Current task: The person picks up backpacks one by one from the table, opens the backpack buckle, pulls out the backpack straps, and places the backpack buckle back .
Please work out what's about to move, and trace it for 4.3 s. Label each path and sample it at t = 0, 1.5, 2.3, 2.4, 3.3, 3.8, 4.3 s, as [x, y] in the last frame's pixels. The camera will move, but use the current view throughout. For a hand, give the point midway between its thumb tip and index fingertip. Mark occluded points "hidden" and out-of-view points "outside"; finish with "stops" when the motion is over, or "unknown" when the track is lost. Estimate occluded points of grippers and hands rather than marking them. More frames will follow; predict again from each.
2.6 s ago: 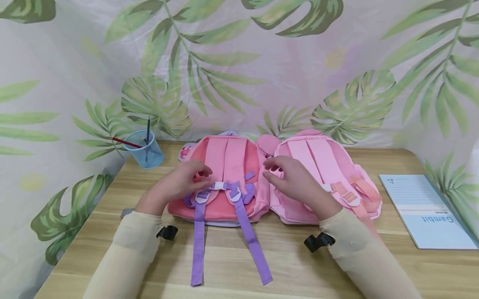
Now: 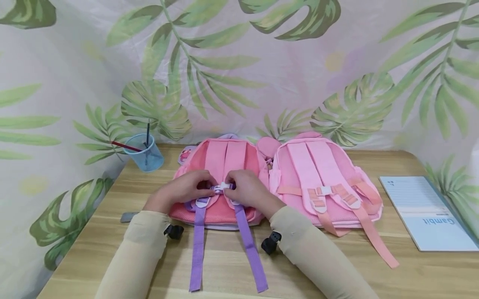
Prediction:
left hand: [208, 190] [206, 188] [202, 183] [201, 183] [199, 181] stops
right hand: [218, 187] [222, 186] [214, 186] [213, 185] [211, 181] [208, 176] [208, 173]

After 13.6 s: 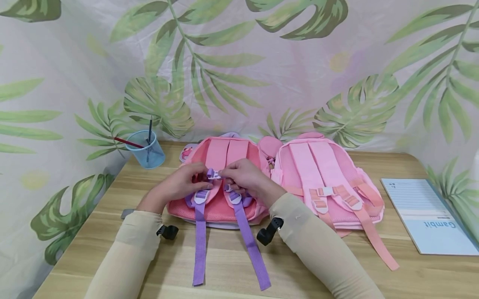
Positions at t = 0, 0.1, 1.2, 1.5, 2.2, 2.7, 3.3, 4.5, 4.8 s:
left hand: [203, 184] [203, 184] [205, 186] [204, 178] [205, 174] [204, 173] [204, 175] stops

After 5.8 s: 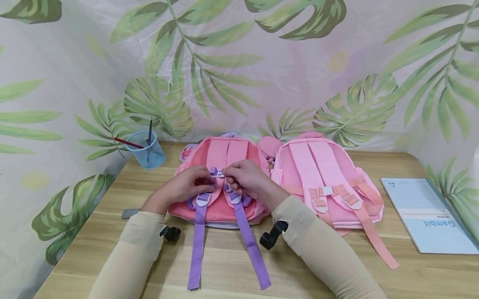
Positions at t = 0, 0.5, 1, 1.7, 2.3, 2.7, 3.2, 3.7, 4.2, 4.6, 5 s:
left hand: [207, 187] [208, 189] [205, 173] [208, 170] [205, 170] [207, 172] [207, 174] [205, 184] [207, 189] stops

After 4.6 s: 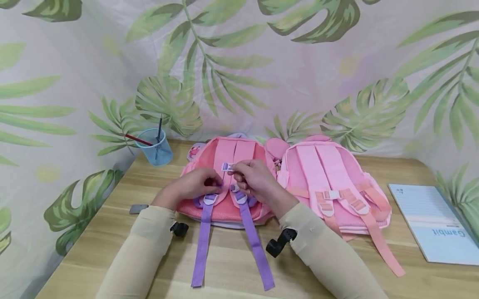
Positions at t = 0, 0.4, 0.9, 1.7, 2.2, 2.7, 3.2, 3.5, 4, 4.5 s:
left hand: [214, 188] [214, 188] [215, 169] [217, 166] [217, 168] [218, 170] [218, 169] [219, 170] [218, 175] [215, 187]

